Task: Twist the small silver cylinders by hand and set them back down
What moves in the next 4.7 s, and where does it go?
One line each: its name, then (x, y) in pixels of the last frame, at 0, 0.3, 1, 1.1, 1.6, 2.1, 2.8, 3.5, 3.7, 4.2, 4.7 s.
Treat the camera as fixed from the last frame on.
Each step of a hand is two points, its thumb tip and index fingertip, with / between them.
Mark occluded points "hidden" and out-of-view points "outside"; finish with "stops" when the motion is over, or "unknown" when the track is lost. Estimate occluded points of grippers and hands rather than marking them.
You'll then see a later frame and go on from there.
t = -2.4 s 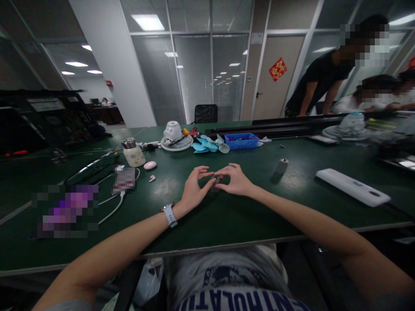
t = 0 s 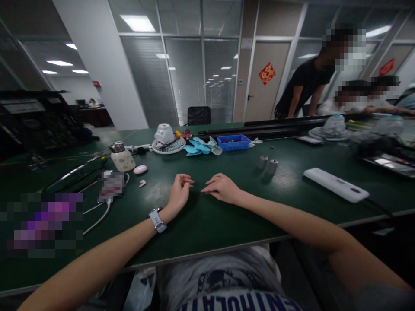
small silver metal cylinder: (272, 167) (272, 167) (272, 167) (272, 167) (272, 167) (221, 175) (208, 182) (247, 169) (270, 163) (278, 169) (278, 169)
left hand: (188, 184)/(189, 178) (188, 184)/(189, 178) (189, 184)/(190, 178) (189, 184)/(190, 178) (189, 184)/(190, 179) (201, 182)/(197, 174) (200, 178)/(193, 173) (192, 183)/(196, 181) (191, 183)/(197, 185) (186, 184)/(192, 188) (188, 186)/(192, 191)
right hand: (209, 191)/(201, 192) (256, 152)/(254, 147) (263, 154)/(262, 150) (263, 155)/(261, 152) (270, 166)/(272, 161) (218, 180)/(216, 170) (207, 190)/(204, 173) (244, 174)/(243, 167) (266, 169)/(267, 163) (246, 153)/(244, 149) (212, 189)/(203, 190)

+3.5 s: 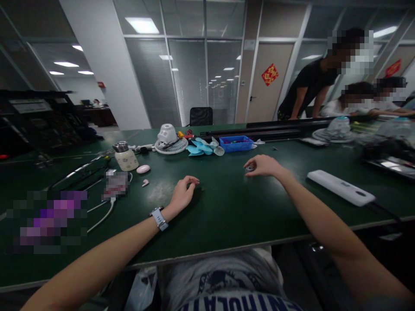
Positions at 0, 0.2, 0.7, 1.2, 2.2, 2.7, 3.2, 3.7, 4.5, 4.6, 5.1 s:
small silver metal cylinder: (266, 163) (266, 163) (266, 163) (266, 163) (266, 163) (267, 162) (212, 181) (209, 184) stops
small silver metal cylinder: (250, 170) (273, 165) (280, 170) stops
left hand: (195, 183)/(198, 181) (194, 184)/(199, 185) (189, 184)/(194, 188) (190, 186)/(194, 191) (191, 187)/(195, 192) (192, 188)/(196, 193) (203, 181)/(202, 175) (210, 180)/(203, 172) (205, 192)/(202, 183) stops
right hand: (247, 175)/(245, 168) (269, 170)/(270, 164) (249, 154)/(247, 150) (214, 189)/(205, 191) (282, 162)/(280, 156) (261, 163)/(266, 158) (211, 188)/(207, 169) (208, 192)/(203, 175) (211, 192)/(206, 180) stops

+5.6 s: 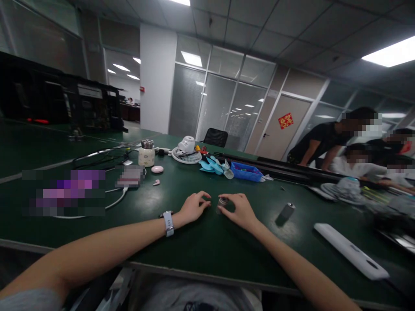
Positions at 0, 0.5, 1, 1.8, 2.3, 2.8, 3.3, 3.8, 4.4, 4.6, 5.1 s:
small silver metal cylinder: (222, 202) (268, 197) stops
small silver metal cylinder: (287, 212) (287, 212) (287, 212) (287, 212) (287, 212) (287, 212) (288, 210) (242, 199) (222, 203) stops
left hand: (210, 203)/(211, 199) (205, 195)/(207, 195) (201, 190)/(200, 187) (202, 190)/(200, 189) (203, 192)/(201, 190) (204, 193)/(201, 190) (203, 193)/(201, 190) (210, 195)/(206, 188) (213, 192)/(208, 182) (206, 206)/(202, 195) (207, 212)/(207, 200)
right hand: (220, 208)/(219, 197) (265, 196)/(267, 193) (265, 197)/(267, 192) (209, 212)/(206, 207) (276, 189)/(275, 189) (271, 192)/(271, 192) (286, 210)/(286, 205) (233, 202)/(233, 192) (213, 212)/(214, 191) (213, 211)/(214, 192) (214, 210)/(212, 195)

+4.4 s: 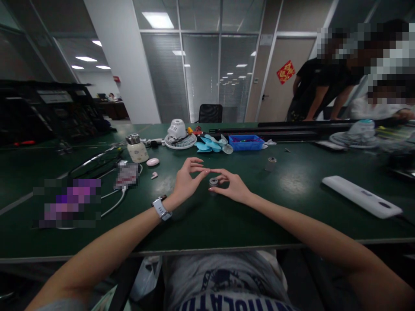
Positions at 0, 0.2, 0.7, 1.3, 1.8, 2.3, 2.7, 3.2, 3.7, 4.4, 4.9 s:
small silver metal cylinder: (271, 163) (271, 163) (271, 163) (271, 163) (271, 163) (271, 163) (271, 163) (271, 163) (271, 163) (273, 161) (218, 182)
small silver metal cylinder: (213, 183) (212, 184) (210, 185) (230, 180) (283, 169) (288, 169) stops
left hand: (208, 173)/(201, 164) (205, 187)/(200, 177) (208, 192)/(206, 180) (200, 175)/(200, 174) (196, 176)/(187, 165) (193, 176)/(190, 167) (193, 178)/(191, 170) (192, 176)/(191, 171) (193, 176)/(192, 171) (195, 177)/(194, 172) (210, 181)/(204, 169)
right hand: (212, 191)/(210, 171) (213, 191)/(210, 172) (213, 189)/(209, 175) (229, 184)/(225, 177) (280, 170)/(279, 166) (253, 158)/(250, 156) (210, 196)/(201, 195) (281, 156)/(278, 148) (290, 162)/(286, 153) (266, 161)/(270, 159) (215, 188)/(213, 172)

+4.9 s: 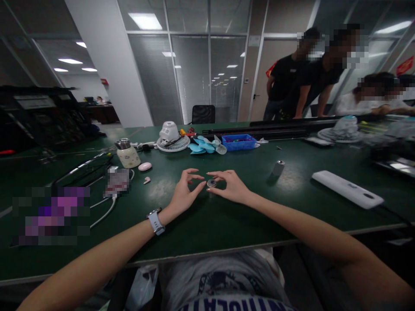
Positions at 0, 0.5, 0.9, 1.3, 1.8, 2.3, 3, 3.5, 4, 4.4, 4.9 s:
small silver metal cylinder: (211, 184) (212, 185) (209, 186) (215, 181) (271, 160) stops
small silver metal cylinder: (278, 168) (278, 168) (278, 168) (278, 168) (278, 168) (278, 168) (278, 168) (278, 168) (279, 168) (261, 171) (211, 185)
left hand: (204, 183)/(198, 171) (210, 183)/(203, 171) (203, 187)/(196, 178) (193, 183)/(195, 177) (189, 187)/(195, 185) (187, 187)/(193, 186) (187, 188)/(192, 185) (188, 188)/(193, 183) (189, 188)/(193, 184) (191, 190)/(196, 184) (209, 182)/(203, 165)
right hand: (209, 190)/(207, 174) (207, 195)/(206, 179) (208, 195)/(206, 178) (213, 186)/(211, 176) (266, 159)/(271, 157) (213, 185)/(208, 177) (269, 147)/(268, 148) (273, 154)/(273, 154) (276, 166)/(278, 160) (258, 171)/(257, 165) (210, 191)/(206, 170)

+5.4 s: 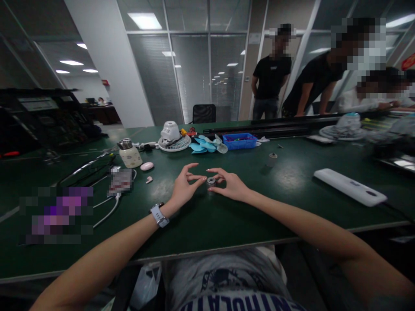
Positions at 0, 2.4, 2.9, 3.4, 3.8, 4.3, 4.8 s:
small silver metal cylinder: (211, 183) (283, 167) stops

